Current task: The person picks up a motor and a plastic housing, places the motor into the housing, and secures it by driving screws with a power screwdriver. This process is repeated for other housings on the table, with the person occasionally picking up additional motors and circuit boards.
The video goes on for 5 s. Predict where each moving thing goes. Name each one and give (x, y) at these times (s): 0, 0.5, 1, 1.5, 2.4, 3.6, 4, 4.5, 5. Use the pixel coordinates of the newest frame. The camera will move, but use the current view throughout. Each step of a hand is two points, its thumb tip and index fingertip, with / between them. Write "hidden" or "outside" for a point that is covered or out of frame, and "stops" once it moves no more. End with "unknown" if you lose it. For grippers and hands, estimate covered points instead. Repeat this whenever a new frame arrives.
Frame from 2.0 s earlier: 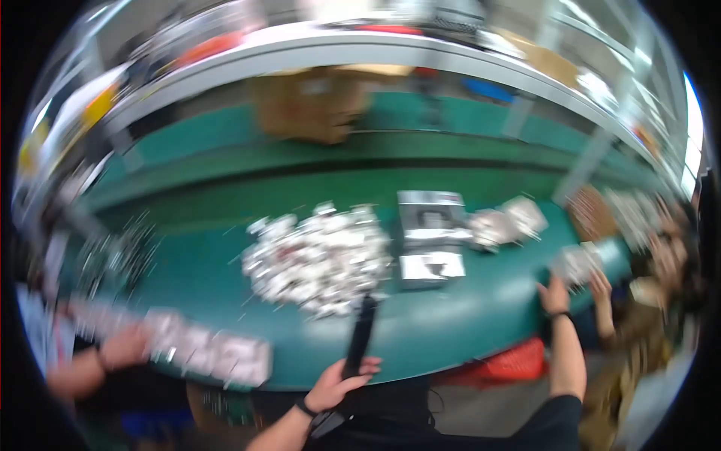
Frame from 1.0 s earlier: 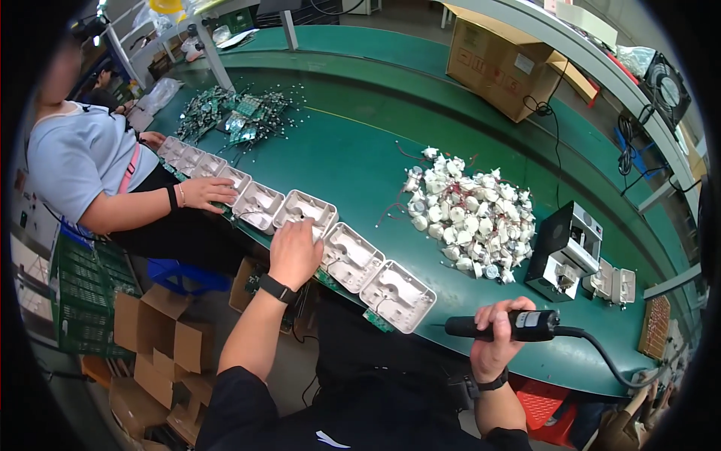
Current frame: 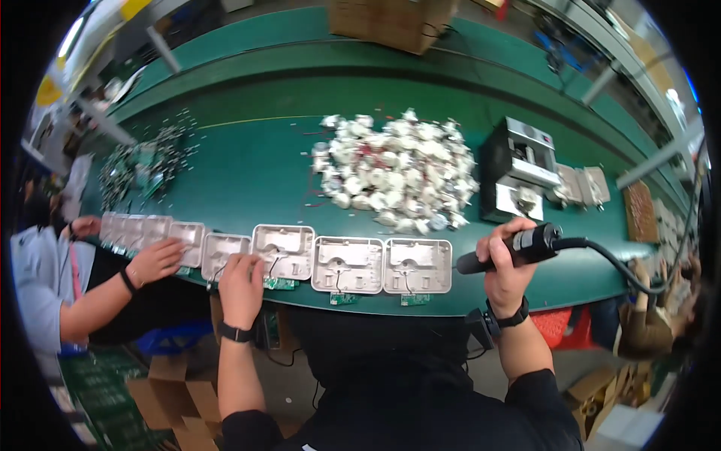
black power screwdriver: (513, 250) (480, 235) (476, 254) (480, 246) (479, 230) (431, 216) (354, 193) stops
white plastic housing: (225, 256) (222, 236) (218, 257) (232, 252) stops
white plastic housing: (186, 244) (185, 245) (183, 258) (192, 251) stops
small white motor with wires: hidden hidden hidden hidden hidden hidden (341, 206) (361, 179) (398, 165)
left hand: (262, 265)/(258, 259) (263, 265)/(263, 254) (226, 264)/(218, 255) (204, 266)/(201, 264) (251, 271)/(249, 252) (301, 221)/(303, 205) (278, 174)/(282, 170) (299, 219)/(305, 214) (330, 217)/(330, 216)
right hand: (494, 240)/(512, 225) (495, 230)/(513, 220) (504, 235)/(519, 225) (507, 231)/(521, 222) (498, 222)/(512, 214) (460, 211)/(472, 192) (349, 221)/(349, 212) (357, 183)/(359, 179) (390, 157)/(380, 166)

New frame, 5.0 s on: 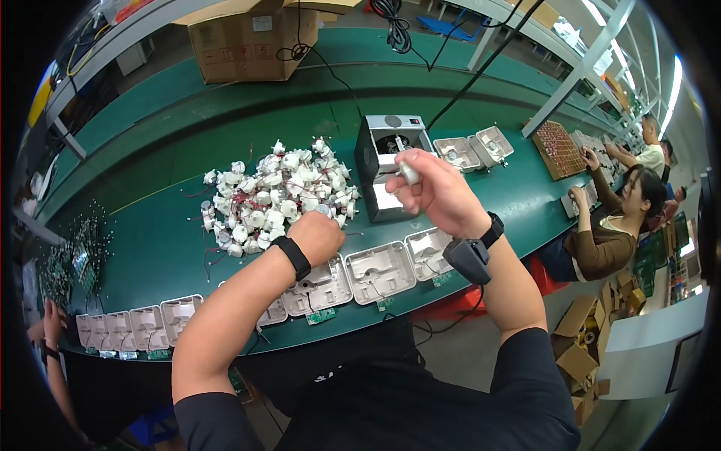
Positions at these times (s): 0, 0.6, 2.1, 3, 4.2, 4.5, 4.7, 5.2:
small white motor with wires: (409, 171) (350, 186) (340, 99) (314, 145) (411, 192) (416, 243) (399, 270) (407, 268)
small white motor with wires: hidden (281, 151) hidden hidden hidden (293, 253) (372, 298) (384, 290)
small white motor with wires: hidden (264, 175) (280, 176) (256, 169) (280, 250) (287, 270) (367, 314) (376, 306)
left hand: (329, 243)/(327, 241) (271, 165)/(284, 159) (311, 173)/(311, 163) (286, 157)/(281, 173) (234, 176)/(239, 179) (286, 226)/(306, 230) (374, 268)/(390, 276) (387, 266)/(403, 270)
right hand: (402, 166)/(389, 176) (358, 160)/(347, 176) (332, 82)/(315, 90) (304, 126)/(304, 144) (413, 158)/(394, 183) (415, 239)/(402, 241) (385, 281)/(383, 249) (406, 285)/(404, 259)

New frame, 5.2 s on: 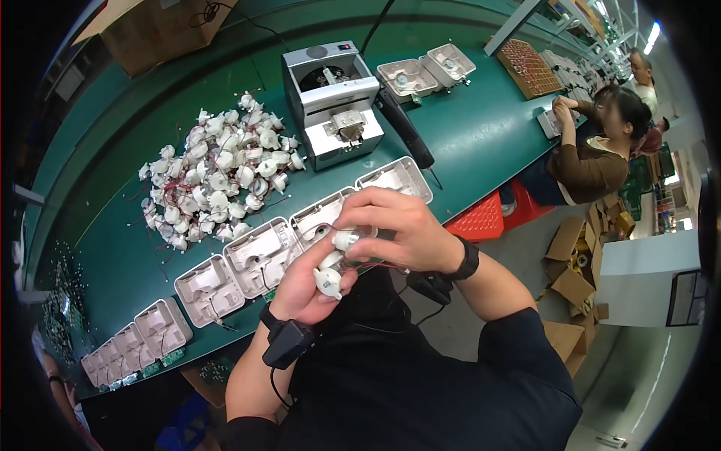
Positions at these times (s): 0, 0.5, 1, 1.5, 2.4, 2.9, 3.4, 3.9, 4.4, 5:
small white motor with wires: (346, 239) (357, 237) (386, 199) (380, 201) (366, 206) (366, 206) (366, 206) (391, 193) (391, 193) (386, 201)
small white motor with wires: (331, 264) (341, 265) (313, 282) (293, 282) (300, 302) (310, 303) (329, 243) stops
small white motor with wires: (328, 283) (337, 287) (292, 272) (266, 282) (268, 311) (289, 328) hidden hidden hidden hidden
left hand: (330, 232)/(353, 233) (337, 235)/(364, 238) (300, 270)/(312, 258) (272, 276)/(283, 262) (279, 303)/(292, 290) (310, 319)/(311, 306) (341, 313)/(319, 271) (363, 286)/(355, 259) (398, 276)/(392, 255) (396, 277)/(387, 263)
right hand: (354, 257)/(344, 225) (366, 255)/(357, 231) (400, 208)/(389, 192) (398, 204)/(395, 197) (304, 318)/(285, 289) (319, 307)/(310, 285) (335, 253)/(326, 237) (397, 200)/(398, 186) (389, 204)/(399, 193) (386, 204)/(395, 193)

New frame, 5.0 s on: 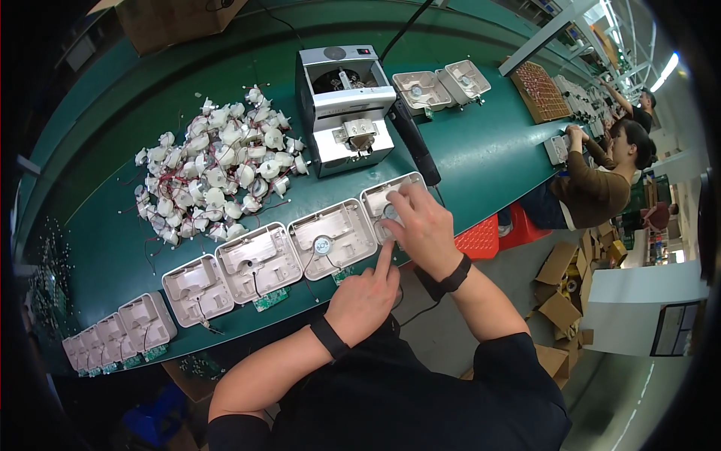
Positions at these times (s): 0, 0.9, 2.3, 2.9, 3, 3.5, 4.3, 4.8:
white plastic housing: (258, 262) (258, 262) (258, 262) (258, 262) (258, 262) (258, 262) (258, 262) (276, 261)
white plastic housing: (197, 290) (197, 290) (197, 290) (197, 290) (197, 290) (197, 290) (204, 301) (213, 288)
small white motor with wires: (390, 213) (389, 211) (411, 211) stops
small white motor with wires: hidden hidden (260, 363) (285, 381) (287, 383) (245, 336) (253, 286) (268, 272)
left hand: (391, 291)/(383, 276) (400, 283)/(389, 264) (258, 369)/(239, 351) (274, 387)/(274, 371) (274, 389)/(275, 373) (247, 350)/(212, 319) (176, 319)/(155, 301) (187, 305)/(168, 286)
right hand: (388, 215)/(398, 205) (401, 221)/(391, 200) (229, 323)/(226, 327) (235, 334)/(239, 337) (235, 336)/(236, 333) (238, 345)/(222, 322) (248, 304)/(232, 291) (261, 285)/(250, 278)

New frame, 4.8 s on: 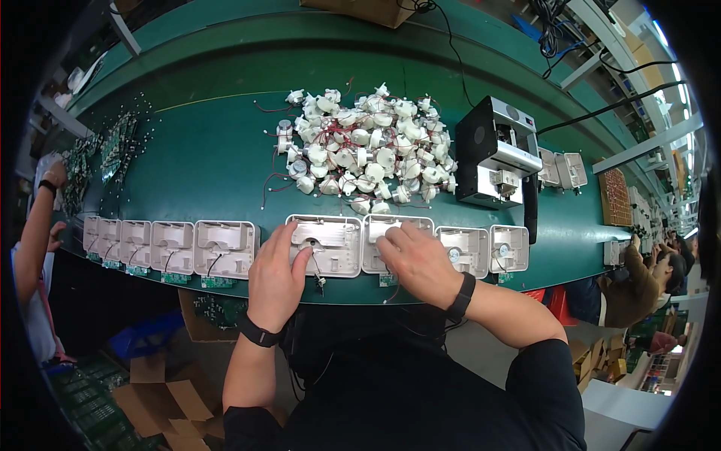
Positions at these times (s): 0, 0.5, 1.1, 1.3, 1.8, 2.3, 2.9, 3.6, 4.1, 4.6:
black power screwdriver: (531, 207) (531, 207) (531, 207) (531, 207) (536, 202) (623, 219) (580, 152) (586, 233) (570, 227) (572, 203)
white plastic housing: (323, 246) (325, 244) (325, 244) (325, 244) (325, 244) (325, 244) (325, 244) (327, 231) (327, 232) (333, 226)
small white motor with wires: (384, 250) (386, 245) (392, 234) stops
small white motor with wires: (305, 185) (305, 185) (285, 185) (276, 199) (291, 230) (334, 245) (326, 238) (315, 236) (314, 236) (321, 232)
left hand: (304, 251)/(291, 224) (289, 240)/(277, 216) (286, 196)/(280, 180) (276, 199)/(274, 192) (290, 234)/(297, 219) (324, 257)/(329, 237) (317, 247)/(301, 208) (310, 232)/(295, 217) (312, 231)/(295, 216) (317, 227)/(299, 216)
right hand: (391, 257)/(388, 247) (414, 257)/(402, 244) (481, 243)/(483, 223) (542, 201)/(554, 188) (528, 180)/(528, 180) (626, 204)/(627, 194) (574, 132)/(572, 130) (588, 215)/(590, 210) (565, 210)/(571, 206) (566, 189)/(570, 187)

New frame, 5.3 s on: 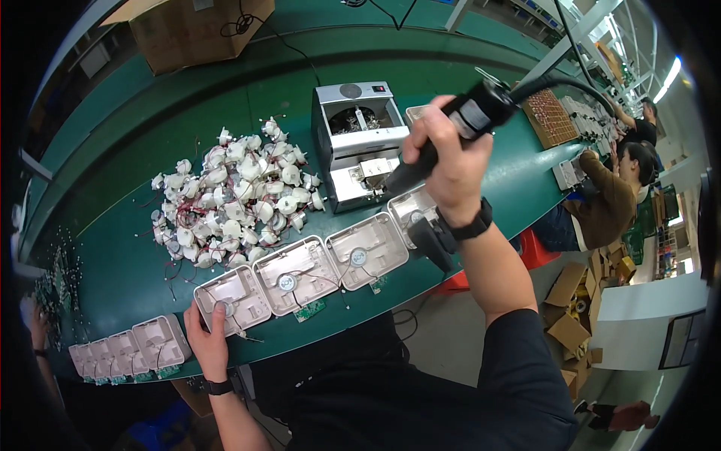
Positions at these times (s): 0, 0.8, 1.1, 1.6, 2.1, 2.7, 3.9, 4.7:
black power screwdriver: (453, 135) (474, 198) (469, 197) (468, 179) (437, 217) (431, 233) (477, 217) (450, 144)
white plastic housing: (366, 250) (366, 250) (366, 250) (366, 250) (366, 250) (366, 250) (421, 233) (415, 233)
white plastic housing: (296, 275) (296, 275) (296, 275) (296, 275) (296, 275) (296, 275) (359, 254) (372, 251)
white plastic housing: (232, 301) (230, 300) (229, 299) (230, 299) (231, 299) (240, 296) (289, 284) (302, 278)
small white motor with wires: (358, 257) (358, 257) (358, 257) (358, 257) (358, 257) (358, 257) (412, 240) hidden
small white motor with wires: (286, 282) (286, 282) (286, 282) (286, 282) (286, 282) (286, 282) (349, 261) (362, 257)
small white motor with wires: (223, 309) (221, 308) (221, 307) (221, 307) (222, 306) (230, 304) (280, 292) (292, 285)
left hand: (217, 307)/(200, 295) (214, 305)/(199, 292) (215, 306)/(201, 293) (216, 306)/(199, 294) (218, 304)/(201, 290) (226, 301)/(207, 285) (276, 291)/(248, 271) (289, 285)/(264, 280)
right hand: (430, 115)/(431, 113) (454, 184)/(459, 174) (449, 185)/(454, 176) (429, 154)/(434, 141) (414, 195)/(416, 179) (402, 226)/(410, 211) (445, 211)/(452, 197) (435, 124)/(433, 115)

